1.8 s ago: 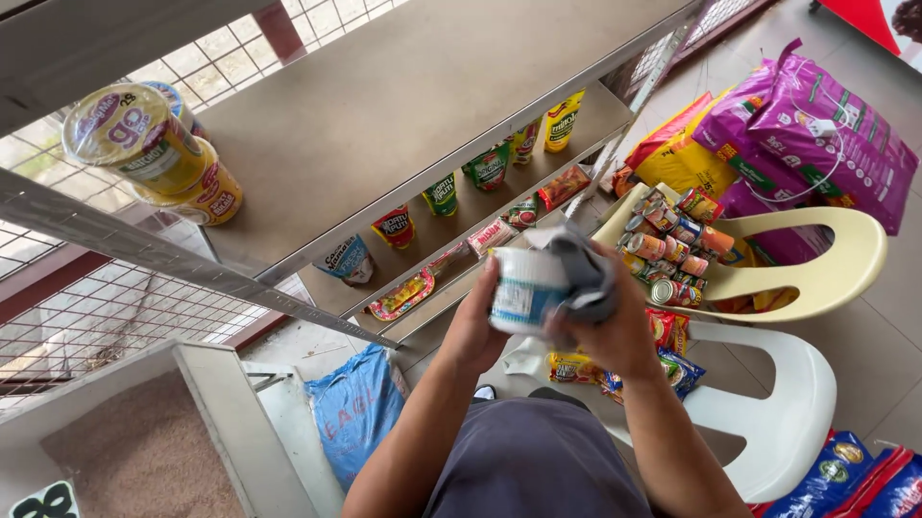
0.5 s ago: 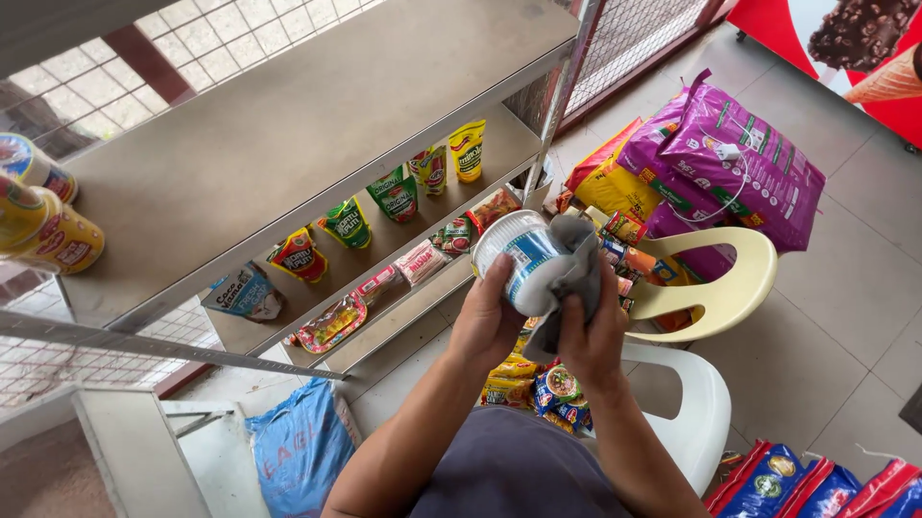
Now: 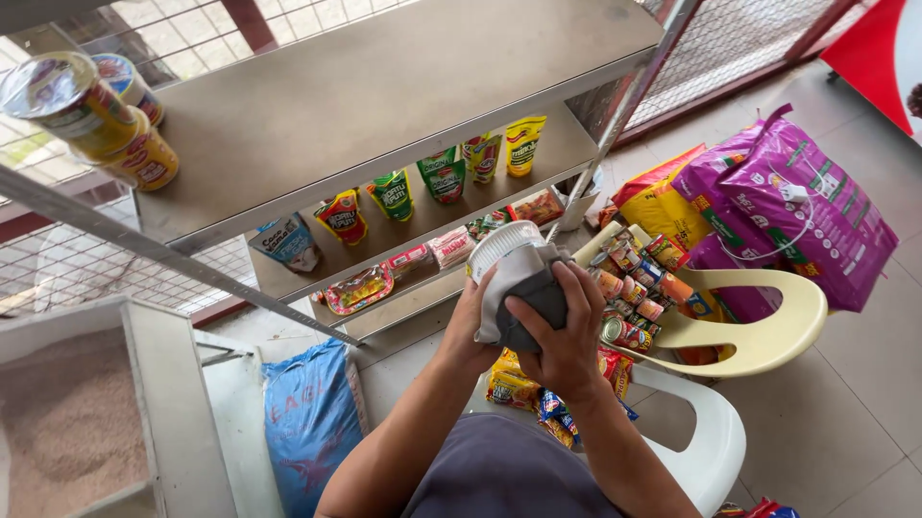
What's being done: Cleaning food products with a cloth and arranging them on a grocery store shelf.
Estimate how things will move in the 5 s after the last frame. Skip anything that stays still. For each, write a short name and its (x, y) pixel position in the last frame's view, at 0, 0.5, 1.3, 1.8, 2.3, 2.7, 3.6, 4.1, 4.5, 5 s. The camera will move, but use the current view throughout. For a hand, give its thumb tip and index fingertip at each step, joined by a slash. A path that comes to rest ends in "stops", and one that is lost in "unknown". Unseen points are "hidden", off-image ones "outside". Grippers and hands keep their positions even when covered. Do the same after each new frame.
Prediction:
white and blue noodle cup: (507, 270) (475, 308) (453, 339) (431, 322) (386, 321) (392, 322) (427, 300) (508, 314) (522, 325) (497, 321)
gray cleaning cloth: (530, 302) (520, 307) (489, 346) (440, 340) (362, 332) (386, 357) (412, 336) (543, 309) (580, 310) (545, 310)
left hand: (492, 266)/(505, 254) (464, 315)/(464, 296) (431, 328)/(468, 313) (408, 301)/(449, 298) (372, 294)/(419, 307) (360, 287)/(408, 297) (390, 273)/(447, 295) (482, 268)/(530, 286) (496, 281)/(540, 297) (473, 284)/(504, 290)
right hand: (516, 326)/(511, 298) (521, 326)/(535, 280) (497, 377)/(490, 331) (435, 367)/(443, 321) (350, 362)/(371, 322) (379, 363)/(403, 330) (400, 377)/(400, 338) (534, 311)/(544, 278) (567, 294)/(571, 291) (528, 294)/(537, 283)

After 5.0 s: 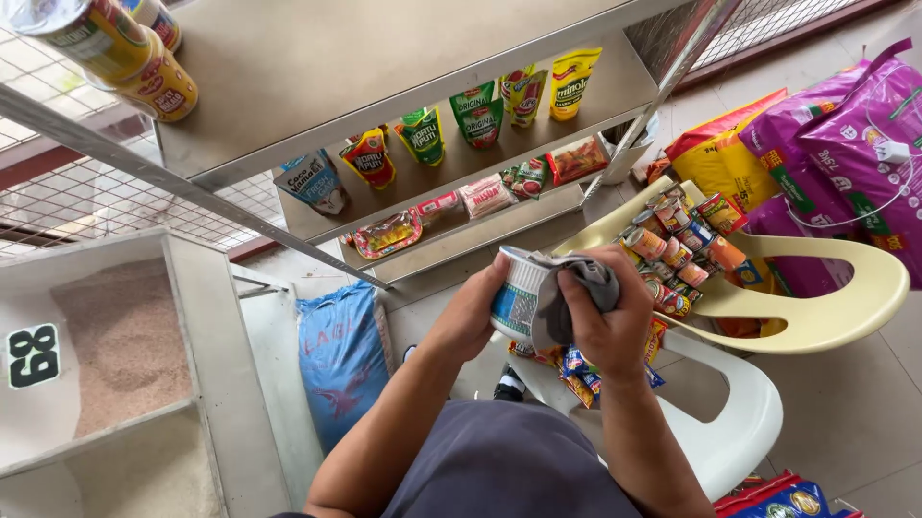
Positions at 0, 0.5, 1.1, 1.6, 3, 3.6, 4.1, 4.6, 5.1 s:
white and blue noodle cup: (523, 295) (513, 295) (541, 295) (584, 302) (502, 312) (537, 315) (550, 328) (525, 329) (533, 317)
gray cleaning cloth: (578, 294) (581, 286) (614, 288) (669, 308) (569, 278) (592, 315) (632, 311) (602, 307) (616, 297)
left hand: (500, 253)/(534, 262) (498, 273)/(522, 257) (518, 258)/(552, 269) (552, 257)/(589, 275) (477, 297)/(502, 277) (514, 289)/(541, 289) (539, 323)/(553, 301) (505, 302)/(536, 293) (491, 277)/(536, 283)
right hand: (560, 274)/(572, 262) (566, 275)/(580, 257) (583, 283)/(612, 250) (628, 297)/(664, 265) (538, 291)/(551, 259) (564, 328)/(593, 275) (589, 324)/(626, 286) (566, 326)/(587, 287) (580, 315)/(591, 286)

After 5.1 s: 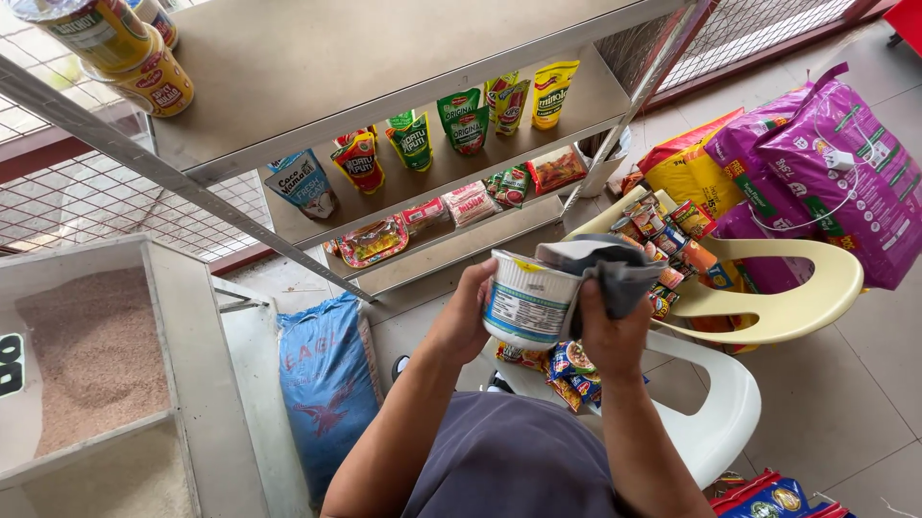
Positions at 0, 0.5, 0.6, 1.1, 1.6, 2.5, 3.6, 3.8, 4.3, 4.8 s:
white and blue noodle cup: (530, 299) (529, 304) (525, 298) (512, 283) (457, 243) (381, 227) (426, 251) (451, 242) (469, 280) (472, 293)
gray cleaning cloth: (608, 276) (597, 285) (590, 280) (589, 258) (500, 210) (422, 207) (434, 241) (433, 300) (461, 348) (477, 309)
left hand: (490, 261)/(531, 268) (518, 272)/(537, 265) (514, 270)/(533, 262) (484, 244)/(522, 251) (451, 213)/(473, 214) (386, 261)/(396, 190) (442, 289)/(439, 211) (447, 288)/(434, 211) (472, 330)/(447, 262) (497, 330)/(463, 261)
right hand: (575, 294)/(583, 269) (561, 294)/(581, 263) (554, 291)/(584, 252) (542, 269)/(574, 237) (470, 213)/(502, 192) (402, 213)/(418, 184) (420, 271)/(431, 213) (438, 333)/(429, 269) (466, 381)/(453, 317) (482, 352)/(472, 292)

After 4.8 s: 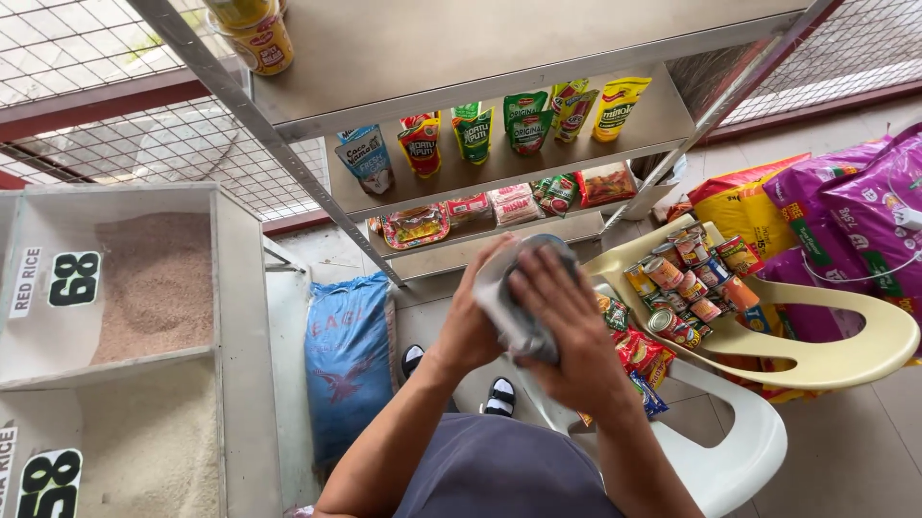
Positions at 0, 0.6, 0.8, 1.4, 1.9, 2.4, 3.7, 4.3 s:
white and blue noodle cup: (516, 281) (551, 287) (563, 256) (528, 259) (574, 272) (594, 274) (476, 202) (448, 205)
gray cleaning cloth: (521, 295) (572, 279) (548, 324) (523, 323) (550, 313) (566, 321) (429, 253) (398, 240)
left hand: (532, 321)/(514, 247) (570, 322)/(562, 244) (558, 304)/(543, 229) (530, 309)/(503, 235) (564, 329)/(565, 256) (573, 329)/(574, 252) (446, 155)/(496, 182) (420, 159)/(462, 191)
right hand: (519, 337)/(520, 277) (556, 300)/(573, 245) (550, 345)/(545, 296) (521, 359)/(516, 298) (552, 347)/(553, 284) (557, 351)/(566, 291) (430, 280)/(432, 249) (395, 266)/(400, 240)

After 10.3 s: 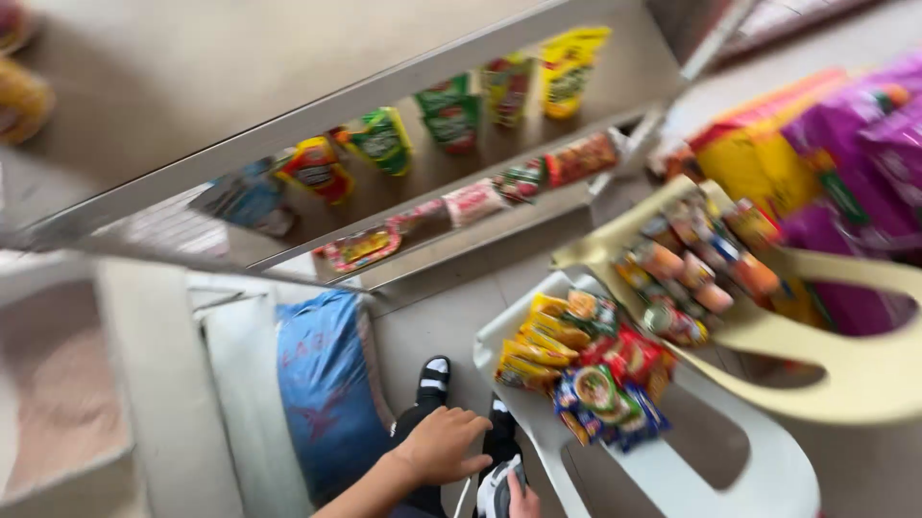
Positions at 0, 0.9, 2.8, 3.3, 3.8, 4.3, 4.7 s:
green instant noodle packet: (599, 391) (599, 391) (599, 391) (606, 325) (549, 360) (394, 415) (267, 479)
left hand: (483, 460)/(483, 427) (470, 442)/(480, 404) (566, 351)/(571, 326) (616, 349)/(601, 319) (553, 363)/(563, 347) (360, 388)/(431, 386) (225, 449)/(328, 423)

